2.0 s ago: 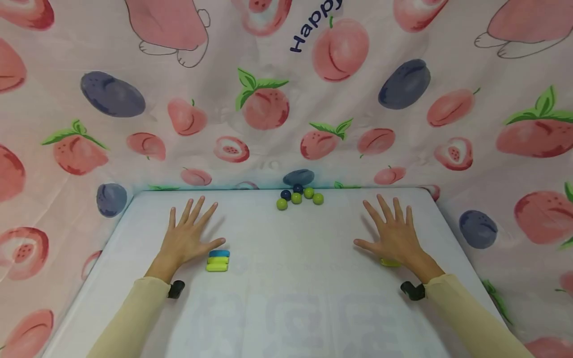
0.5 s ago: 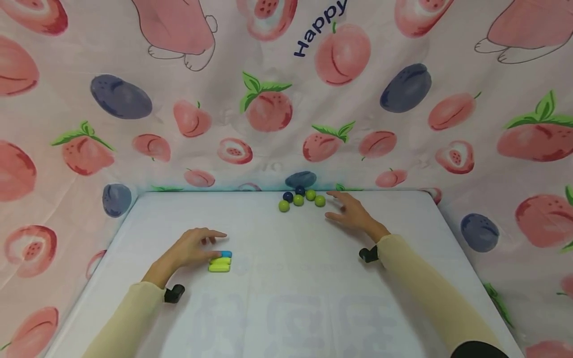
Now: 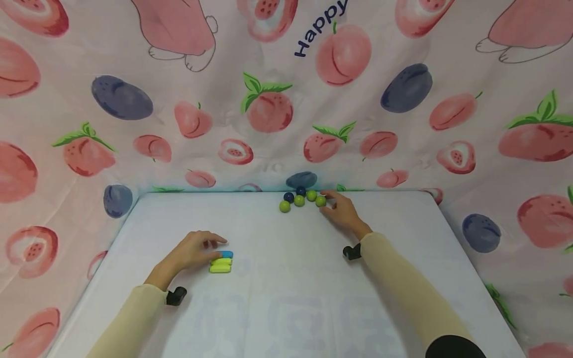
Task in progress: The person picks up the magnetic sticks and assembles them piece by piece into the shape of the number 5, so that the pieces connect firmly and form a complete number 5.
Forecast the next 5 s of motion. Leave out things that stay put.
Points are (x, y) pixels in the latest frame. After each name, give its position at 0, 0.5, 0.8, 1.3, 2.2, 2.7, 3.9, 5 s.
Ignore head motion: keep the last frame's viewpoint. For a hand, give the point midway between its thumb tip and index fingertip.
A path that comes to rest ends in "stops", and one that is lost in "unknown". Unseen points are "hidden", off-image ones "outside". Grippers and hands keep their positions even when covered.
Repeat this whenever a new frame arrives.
light blue magnetic stick: (226, 255) (222, 252) (222, 252) (221, 251) (229, 246) (247, 239) (293, 236) (309, 237)
green magnetic ball: (321, 201) (321, 201) (321, 201) (321, 203) (323, 222) (325, 232) (324, 237) (324, 237)
left hand: (226, 249) (225, 251) (224, 251) (224, 251) (232, 247) (251, 240) (297, 236) (311, 237)
right hand: (323, 200) (322, 201) (322, 201) (323, 203) (324, 222) (327, 232) (326, 237) (325, 236)

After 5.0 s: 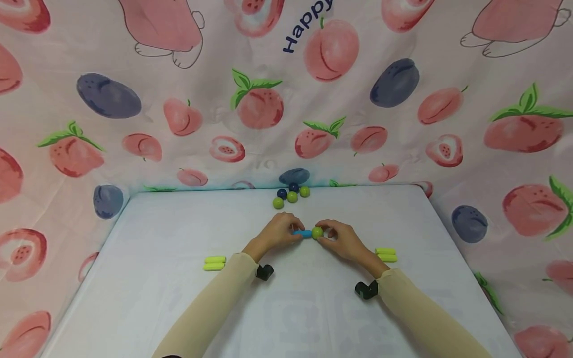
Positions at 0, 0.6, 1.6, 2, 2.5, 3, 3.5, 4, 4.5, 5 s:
green magnetic ball: (278, 203) (278, 203) (279, 204) (279, 204) (280, 207) (279, 211) (279, 219) (281, 225) (283, 225) (286, 225)
left hand: (305, 233) (302, 226) (282, 204) (281, 203) (282, 207) (282, 210) (282, 220) (285, 225) (286, 225) (290, 225)

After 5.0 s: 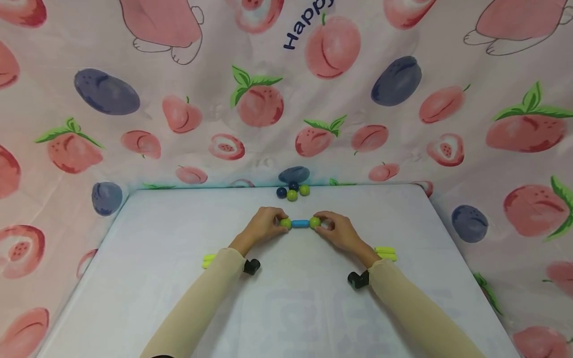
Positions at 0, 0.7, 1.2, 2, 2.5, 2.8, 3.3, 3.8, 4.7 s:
yellow magnetic stick: (209, 258) (209, 258) (209, 258) (209, 258) (209, 258) (209, 258) (209, 258) (214, 249) (221, 244)
left hand: (290, 224) (290, 224) (290, 224) (281, 225) (251, 239) (234, 246) (224, 251) (218, 251) (225, 244)

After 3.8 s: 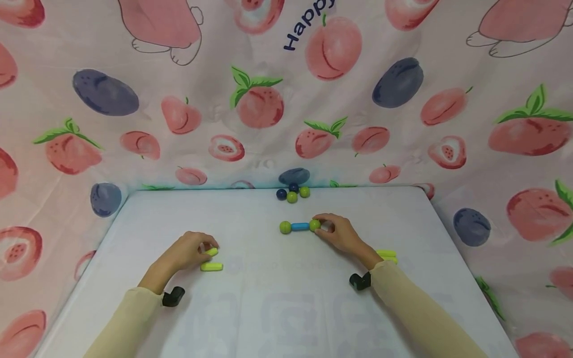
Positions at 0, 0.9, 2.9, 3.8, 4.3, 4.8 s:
yellow magnetic stick: (212, 252) (219, 247) (285, 241) stops
left hand: (217, 253) (224, 246) (288, 241) stops

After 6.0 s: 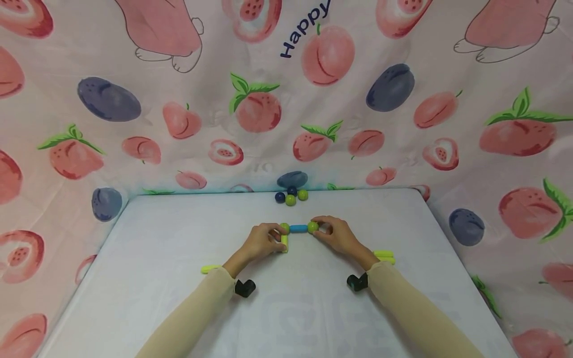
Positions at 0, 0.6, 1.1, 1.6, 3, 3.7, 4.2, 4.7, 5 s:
dark blue magnetic ball: (280, 198) (280, 198) (280, 198) (280, 198) (276, 200) (273, 209) (276, 222) (281, 238) (283, 245)
left hand: (288, 241) (281, 219) (281, 204) (280, 198) (282, 200) (277, 210) (279, 223) (284, 239) (286, 246)

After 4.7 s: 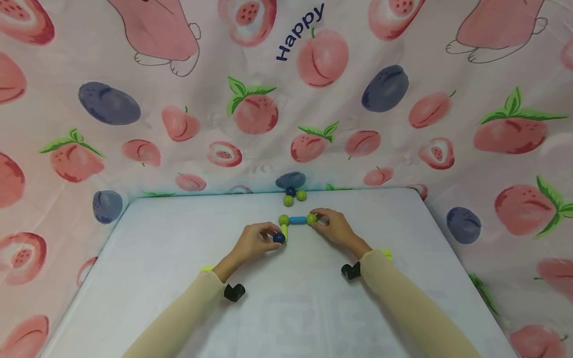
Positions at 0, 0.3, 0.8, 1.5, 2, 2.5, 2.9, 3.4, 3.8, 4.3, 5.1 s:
right hand: (312, 218) (312, 218) (312, 218) (287, 224) (284, 233) (284, 233) (284, 233) (284, 234) (284, 234) (293, 228) (321, 231)

